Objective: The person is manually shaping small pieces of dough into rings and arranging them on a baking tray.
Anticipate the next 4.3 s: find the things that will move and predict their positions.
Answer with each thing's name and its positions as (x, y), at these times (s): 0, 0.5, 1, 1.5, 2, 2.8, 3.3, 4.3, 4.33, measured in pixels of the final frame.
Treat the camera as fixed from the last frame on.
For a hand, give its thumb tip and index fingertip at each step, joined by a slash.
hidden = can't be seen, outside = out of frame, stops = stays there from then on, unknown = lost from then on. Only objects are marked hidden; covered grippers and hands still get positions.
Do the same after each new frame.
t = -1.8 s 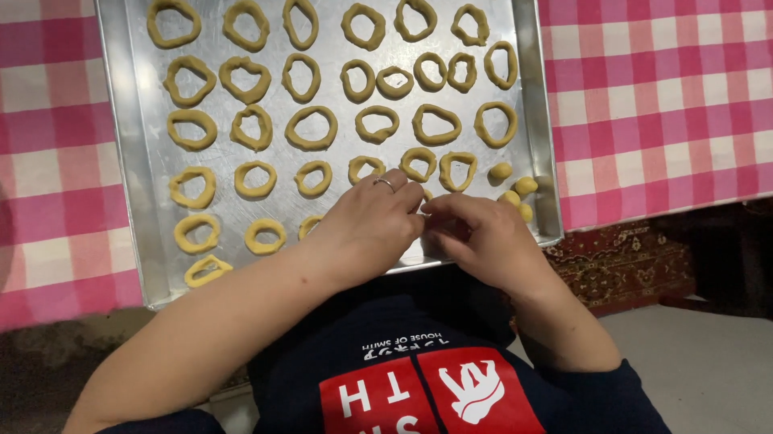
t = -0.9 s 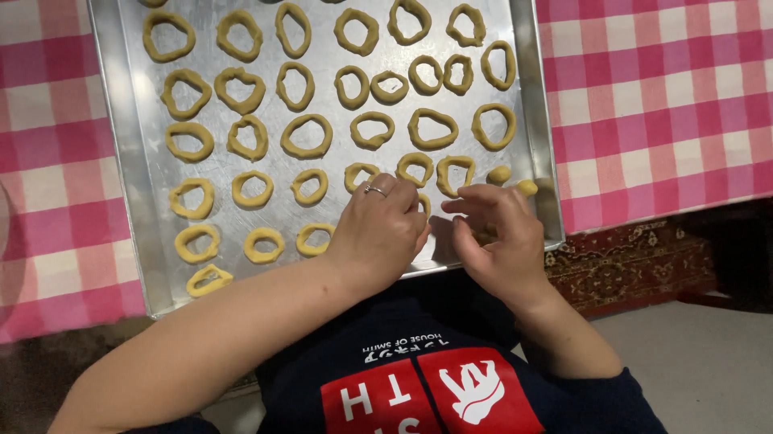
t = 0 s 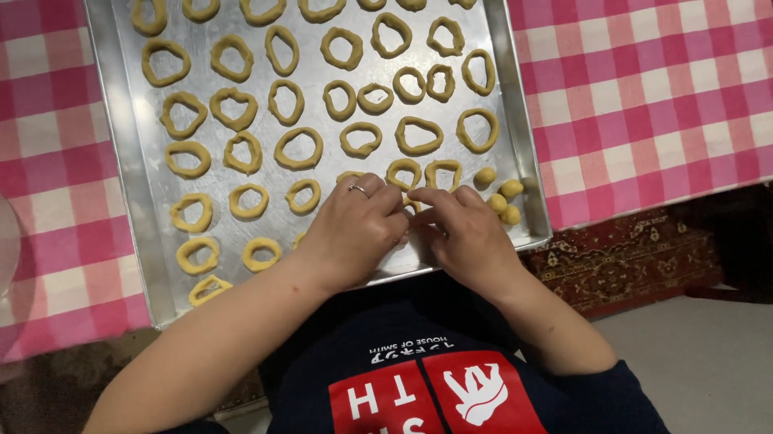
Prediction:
yellow dough piece: (484, 178) (484, 178) (490, 174) (451, 260) outside (364, 428) (372, 371) (355, 333) (349, 333)
left hand: (414, 222)/(392, 223) (404, 225)/(396, 230) (320, 272)/(316, 223) (328, 298)/(352, 225) outside/(311, 369) outside/(311, 366) (313, 429)/(348, 261) (266, 307)/(298, 182) (267, 307)/(300, 181)
right hand: (427, 226)/(413, 196) (465, 201)/(489, 165) (485, 185)/(491, 169) (416, 394)/(398, 230) outside outside/(409, 277) (413, 392)/(381, 221) (359, 402)/(331, 236) (358, 406)/(332, 241)

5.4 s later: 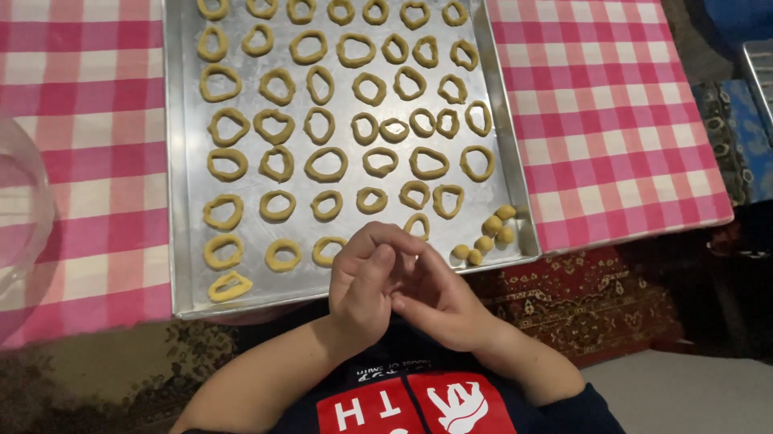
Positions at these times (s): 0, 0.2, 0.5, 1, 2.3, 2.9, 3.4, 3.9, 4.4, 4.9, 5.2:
yellow dough piece: (412, 261) (417, 255) (477, 207) hidden hidden hidden (494, 189) (490, 192) (485, 196) stops
yellow dough piece: (492, 225) (492, 225) (492, 225) (492, 225) (492, 225) (492, 225) (492, 225) hidden hidden hidden (378, 193)
left hand: (383, 250)/(417, 246) (402, 251)/(429, 232) (465, 195)/(466, 198) (476, 208)/(487, 198) (500, 204)/(486, 207) (488, 197)/(483, 207) (476, 177)/(477, 187) (494, 207)/(479, 200) (487, 199)/(481, 197) (498, 221)/(493, 226) (381, 190)/(394, 177)
right hand: (400, 300)/(401, 233) (415, 286)/(414, 256) (486, 217)/(488, 204) (492, 207)/(492, 197) (533, 215)/(528, 197) (527, 226)/(522, 215) (527, 227)/(520, 215) (522, 221)/(514, 211) (517, 226)/(509, 215) (509, 233)/(508, 216) (522, 220)/(522, 211)

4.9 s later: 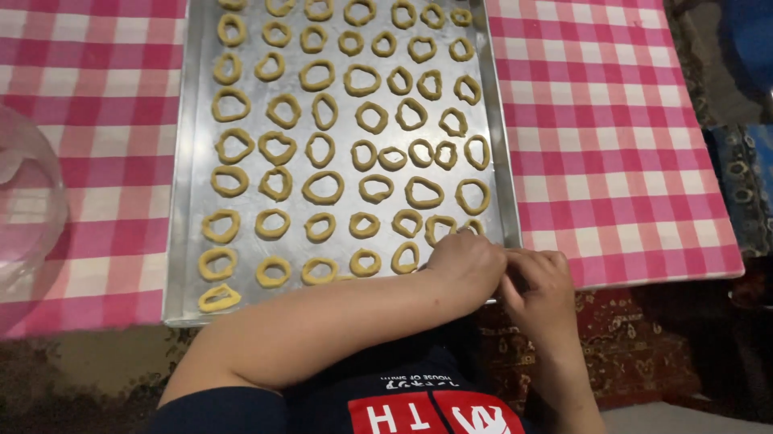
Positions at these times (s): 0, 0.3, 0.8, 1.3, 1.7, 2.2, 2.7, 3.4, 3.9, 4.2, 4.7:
yellow dough piece: hidden (362, 227) (353, 317) (342, 329) (331, 341) (313, 362) (296, 367) (315, 348) (343, 299) (350, 332) (342, 313)
left hand: (489, 260)/(484, 264) (364, 226)/(382, 212) (358, 284)/(366, 237) (249, 332)/(290, 210) (250, 327)/(298, 202) (250, 329)/(298, 220) (215, 339)/(281, 216) (307, 328)/(352, 255) (307, 273)/(366, 219) (298, 372)/(346, 231) (289, 244)/(341, 202)
right hand: (498, 273)/(499, 255) (511, 262)/(511, 253) (400, 305)/(405, 216) (365, 386)/(375, 246) outside/(324, 309) outside/(335, 291) outside/(311, 299) (326, 403)/(322, 274) (401, 299)/(389, 208) (344, 389)/(346, 249) (438, 274)/(417, 197)

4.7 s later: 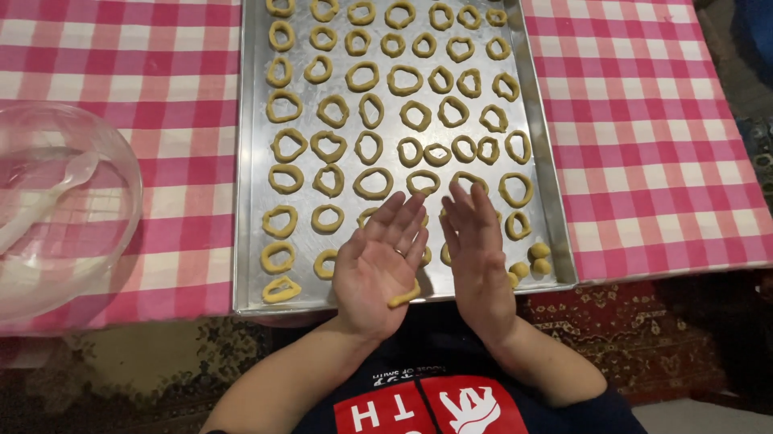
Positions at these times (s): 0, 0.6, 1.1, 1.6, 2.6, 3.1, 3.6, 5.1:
yellow dough piece: (405, 297) (404, 275) (431, 277) (453, 279) (337, 275) (330, 273) (332, 278) (335, 284)
left hand: (358, 230)/(401, 192) (417, 281)/(421, 247) (456, 298)/(426, 288) (440, 288)/(440, 273) (325, 280)/(325, 268) (323, 277)/(321, 285) (314, 267)/(315, 272) (329, 263)/(323, 268)
right hand: (509, 253)/(477, 185) (460, 290)/(436, 260) (454, 289)/(450, 282) (476, 292)/(471, 278) (354, 276)/(348, 259) (339, 280)/(329, 270) (351, 265)/(338, 257) (352, 258)/(344, 248)

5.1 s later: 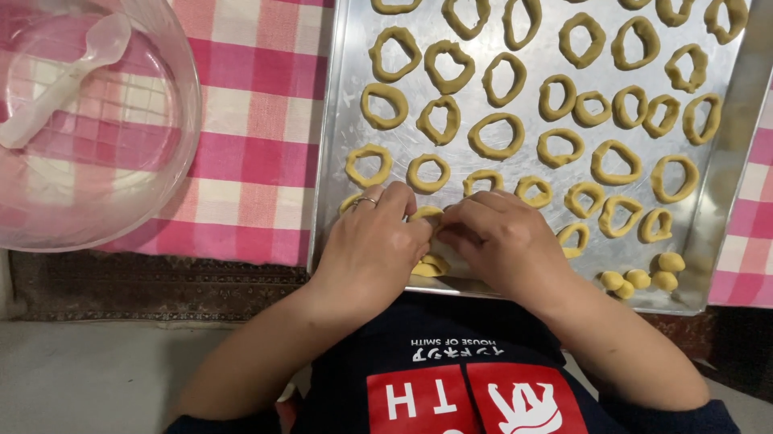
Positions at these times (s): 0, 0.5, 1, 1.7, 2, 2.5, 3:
left hand: (424, 239)/(413, 242) (420, 228)/(415, 234) (418, 257)/(403, 269) (414, 252)/(394, 267) (413, 254)/(396, 270) (417, 250)/(405, 263) (426, 269)/(409, 271)
right hand: (448, 233)/(443, 221) (444, 232)/(443, 225) (442, 269)/(436, 257) (432, 254)/(426, 247) (426, 253)/(423, 247) (449, 273)/(444, 270) (438, 274)/(447, 273)

